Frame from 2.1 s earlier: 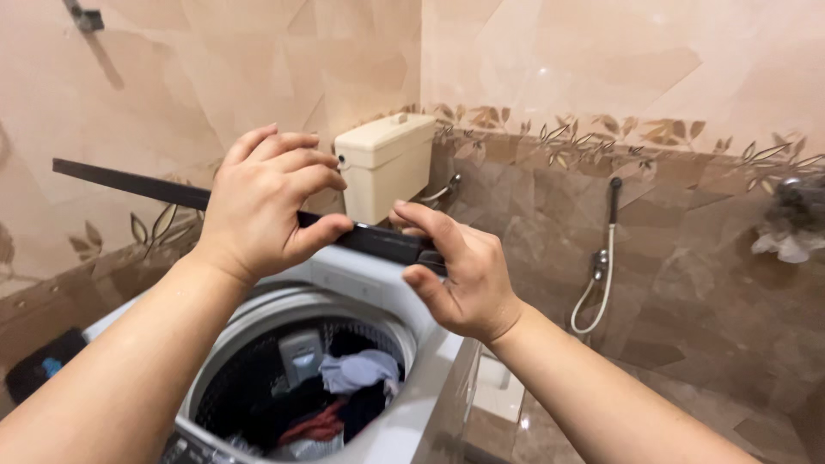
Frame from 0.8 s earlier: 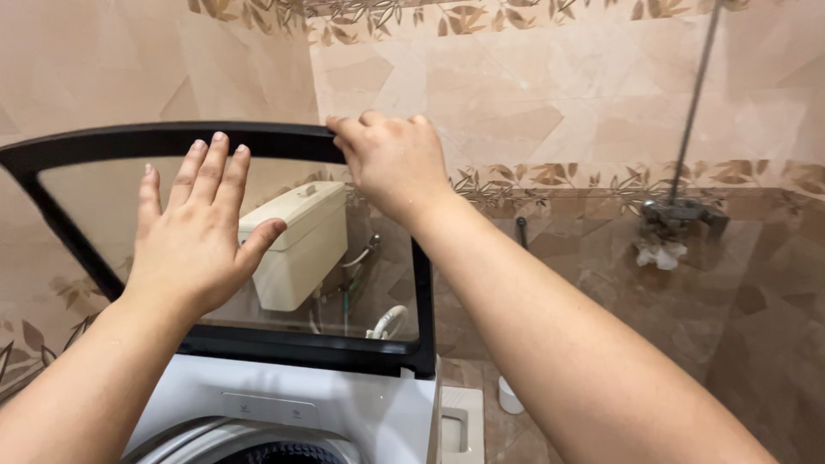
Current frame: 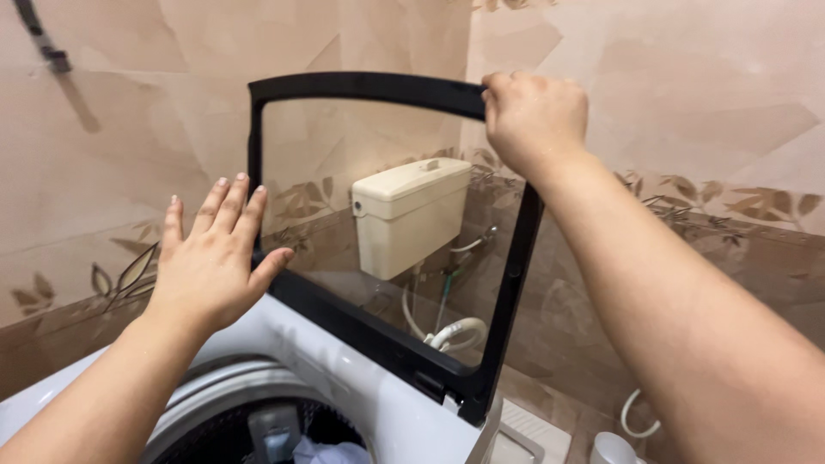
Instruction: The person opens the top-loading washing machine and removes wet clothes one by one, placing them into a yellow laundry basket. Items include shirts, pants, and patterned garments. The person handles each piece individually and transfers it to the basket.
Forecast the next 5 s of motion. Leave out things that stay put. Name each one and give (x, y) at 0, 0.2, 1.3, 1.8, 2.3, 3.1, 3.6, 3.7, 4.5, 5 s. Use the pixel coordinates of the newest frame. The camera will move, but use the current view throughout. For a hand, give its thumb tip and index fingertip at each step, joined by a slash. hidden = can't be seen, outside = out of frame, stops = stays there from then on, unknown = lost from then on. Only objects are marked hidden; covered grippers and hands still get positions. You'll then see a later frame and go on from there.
black-framed glass washing machine lid: (384, 222) (385, 225) (308, 285) stops
pale pink patterned garment: outside outside outside outside outside outside outside outside (145, 401) (96, 440)
left hand: (286, 253)/(258, 189) (255, 268)/(221, 206) (86, 426)/(43, 347) (144, 453)/(104, 398) (174, 446)/(140, 405) (202, 446)/(170, 413) (195, 453)/(160, 417) (197, 458)/(160, 422) (179, 328)/(204, 328) (86, 273)/(99, 275)
right hand: (488, 95)/(489, 88) (485, 94)/(488, 86) (198, 383)/(169, 328) (182, 459)/(162, 418) outside/(250, 442) outside outside outside (124, 226)/(126, 243) outside

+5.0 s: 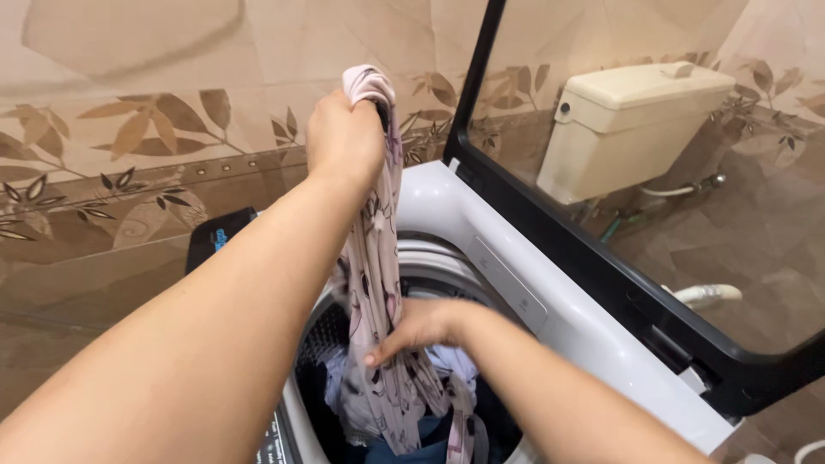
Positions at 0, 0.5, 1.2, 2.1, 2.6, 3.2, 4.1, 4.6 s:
pale pink patterned garment: (376, 277) (376, 292) (383, 296) (446, 238) (397, 234) (435, 276) (443, 337) hidden
teal blue garment: (406, 447) (406, 447) (406, 447) (406, 447) (406, 447) (425, 376) (388, 319) (399, 318)
grey striped garment: hidden (480, 428) (480, 428) (480, 428) (480, 428) (480, 428) (480, 428) (457, 392)
left hand: (356, 98)/(359, 105) (387, 212)/(351, 180) (381, 255)/(367, 263) (449, 302)/(446, 307) (419, 151)/(416, 150) (425, 366)/(407, 338) (380, 220)/(380, 227) (397, 271)/(388, 267)
right hand: (375, 349)/(376, 330) (373, 193)/(360, 182) (415, 338)/(425, 348) (458, 158)/(449, 152) (385, 325)/(392, 318) (438, 247)/(431, 260) (418, 286)/(415, 280) (409, 272)/(403, 243)

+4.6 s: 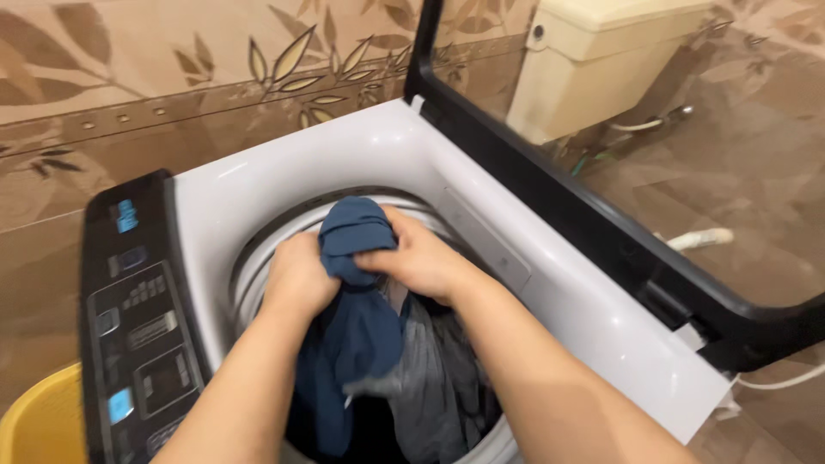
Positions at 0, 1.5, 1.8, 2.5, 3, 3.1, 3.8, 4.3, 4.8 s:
pale pink patterned garment: hidden (380, 327) (407, 353) (389, 330) (419, 308) (436, 308) (342, 291) (369, 287) (411, 380)
teal blue garment: (351, 309) (307, 268) (353, 320) (304, 278) (322, 288) (334, 324) (296, 384) (260, 398) (278, 412)
grey striped garment: (425, 380) (395, 391) (421, 399) (408, 355) (426, 286) (422, 262) (299, 234) (240, 254) (306, 227)
pale lavender garment: (395, 389) (395, 389) (395, 389) (395, 389) (395, 389) (395, 389) (395, 389) (395, 389) (333, 280)
left hand: (345, 252)/(335, 248) (296, 215)/(290, 199) (386, 287)/(390, 232) (287, 221)/(303, 202) (290, 237)/(312, 223) (316, 261)/(326, 255) (325, 237)/(312, 236) (218, 216)/(224, 213) (302, 241)/(279, 213)
right hand: (356, 256)/(348, 220) (416, 189)/(408, 206) (390, 172)/(385, 200) (417, 259)/(414, 237) (445, 212)/(437, 209) (448, 210)/(448, 195) (377, 311)/(360, 242) (442, 264)/(449, 249) (383, 227)/(381, 213)

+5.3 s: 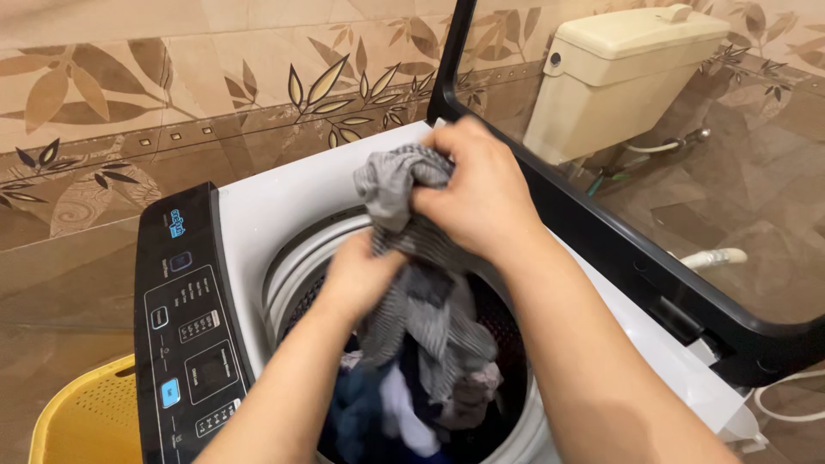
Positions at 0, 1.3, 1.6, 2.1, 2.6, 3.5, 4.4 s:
teal blue garment: (355, 410) (370, 366) (383, 373) (377, 347) (369, 365) (387, 389) (372, 373)
grey striped garment: (419, 264) (337, 197) (353, 226) (389, 225) (354, 264) (350, 252) (359, 241)
left hand: (409, 253)/(409, 239) (321, 149)/(335, 153) (343, 179)/(323, 183) (408, 281)/(354, 215) (355, 238)/(322, 232) (337, 234)/(305, 226) (413, 308)/(374, 283)
right hand: (420, 189)/(429, 152) (373, 305)/(384, 255) (380, 290)/(395, 282) (385, 239)/(381, 235) (405, 308)/(397, 277) (382, 277)/(387, 276) (379, 236)/(374, 234)

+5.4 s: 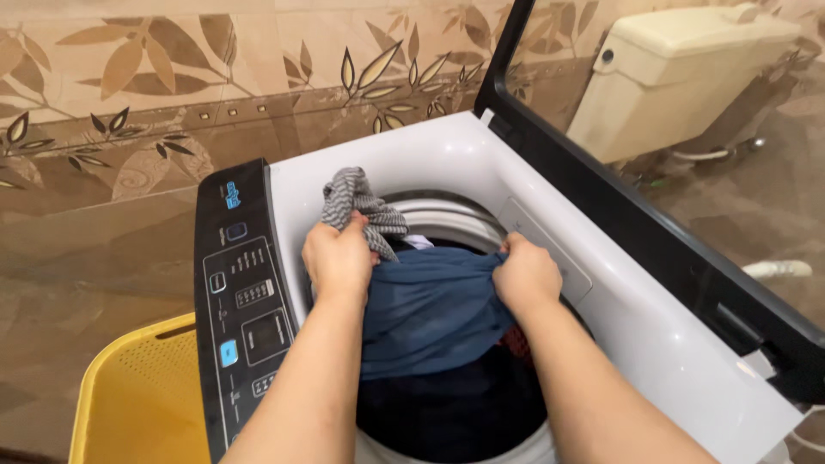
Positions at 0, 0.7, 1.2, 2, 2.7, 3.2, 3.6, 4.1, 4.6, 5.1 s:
teal blue garment: (425, 309) (474, 196) (439, 69) (425, 99) (319, 44) (115, 166) outside (58, 311) outside outside
grey striped garment: (358, 209) (373, 285) (383, 336) stops
left hand: (361, 216)/(365, 230) (412, 160)/(409, 148) (479, 62)/(446, 69) outside outside outside outside outside outside (308, 265)/(293, 197)
right hand: (509, 267)/(504, 249) outside unknown

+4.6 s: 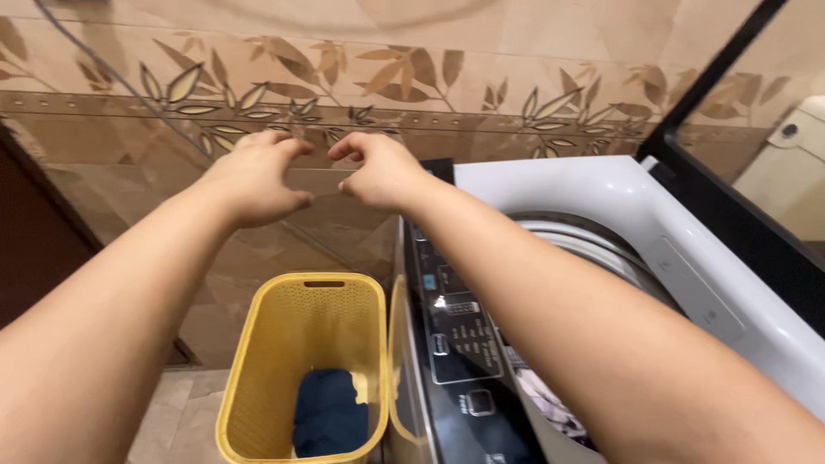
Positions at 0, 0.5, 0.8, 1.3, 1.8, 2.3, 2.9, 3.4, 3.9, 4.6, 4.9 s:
pale pink patterned garment: (548, 402) (548, 402) (548, 402) (579, 388) (601, 380) (602, 379) (582, 387) (576, 392) (675, 244) (659, 290) (676, 304)
grey striped garment: (499, 332) (499, 332) (499, 332) (499, 332) (499, 332) (499, 332) (499, 332) (499, 332) (499, 332) (534, 321) (493, 318)
pale lavender garment: (591, 332) (591, 332) (591, 332) (591, 332) (591, 332) (591, 332) (655, 306) (615, 303) (561, 318) (505, 334) hidden
left hand: (308, 205)/(306, 147) (483, 247)/(482, 195) (521, 287)/(521, 242) (524, 281)/(524, 240) (538, 306)/(542, 271) (567, 334)/(565, 318) (556, 362)/(559, 356) (552, 358)/(547, 343) (636, 115)/(643, 122) (541, 295)/(534, 274) (528, 354)/(524, 330)
right hand: (345, 190)/(336, 157) (505, 241)/(502, 221) (528, 346)/(522, 334) (534, 364)/(524, 354) (622, 235)/(611, 241) (578, 287)/(579, 279) (584, 298)/(583, 290) (583, 306)/(579, 297) (560, 305)/(560, 289) (695, 204)/(681, 203) (673, 215)/(663, 213)

